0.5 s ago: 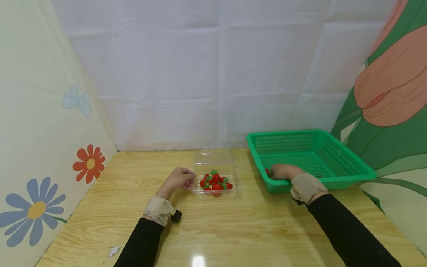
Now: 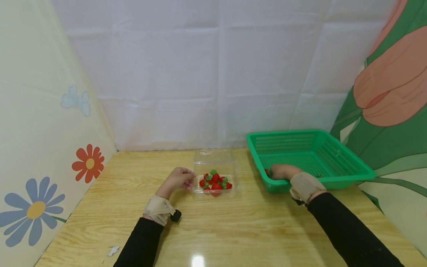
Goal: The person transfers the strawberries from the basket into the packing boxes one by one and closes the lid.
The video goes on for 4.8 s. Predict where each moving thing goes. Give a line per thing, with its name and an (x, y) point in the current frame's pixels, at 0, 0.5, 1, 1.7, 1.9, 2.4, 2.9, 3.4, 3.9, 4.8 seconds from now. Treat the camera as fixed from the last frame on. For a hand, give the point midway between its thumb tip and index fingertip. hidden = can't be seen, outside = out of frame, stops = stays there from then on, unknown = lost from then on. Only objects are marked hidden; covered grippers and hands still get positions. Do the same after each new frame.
red strawberry: hidden hidden hidden (229, 158) (220, 164) (210, 177) (207, 179) (206, 183) (205, 184) (204, 187)

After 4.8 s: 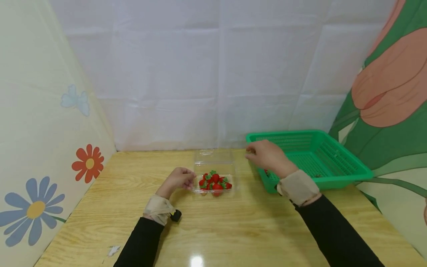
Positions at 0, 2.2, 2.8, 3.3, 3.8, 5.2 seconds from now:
red strawberry: hidden hidden hidden hidden (272, 162) (215, 177)

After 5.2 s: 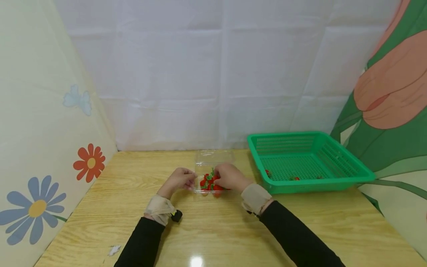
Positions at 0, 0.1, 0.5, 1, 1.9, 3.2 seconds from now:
red strawberry: (216, 177) (215, 177) (212, 178) (210, 178) stops
right hand: (224, 182) (223, 183) (223, 184) (224, 185) (223, 179) (277, 161)

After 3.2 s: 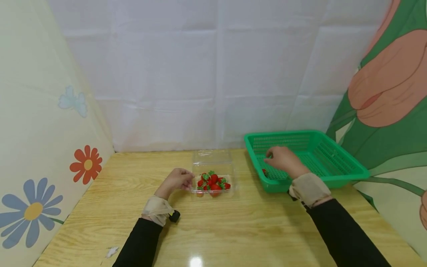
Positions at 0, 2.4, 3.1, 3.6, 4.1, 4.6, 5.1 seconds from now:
red strawberry: (265, 172) hidden (261, 151) (228, 158) (204, 170) (199, 174) (197, 177)

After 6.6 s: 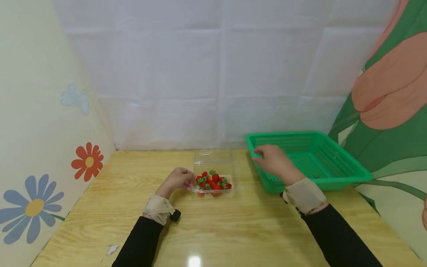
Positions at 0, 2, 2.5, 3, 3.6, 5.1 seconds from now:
red strawberry: (293, 178) (293, 178) (293, 174) (293, 171) (280, 151) (222, 172)

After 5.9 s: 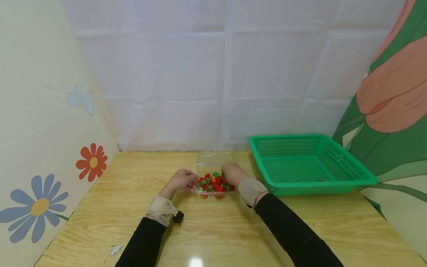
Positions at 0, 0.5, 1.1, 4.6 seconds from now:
right hand: (236, 177) (236, 178) (240, 161) unknown

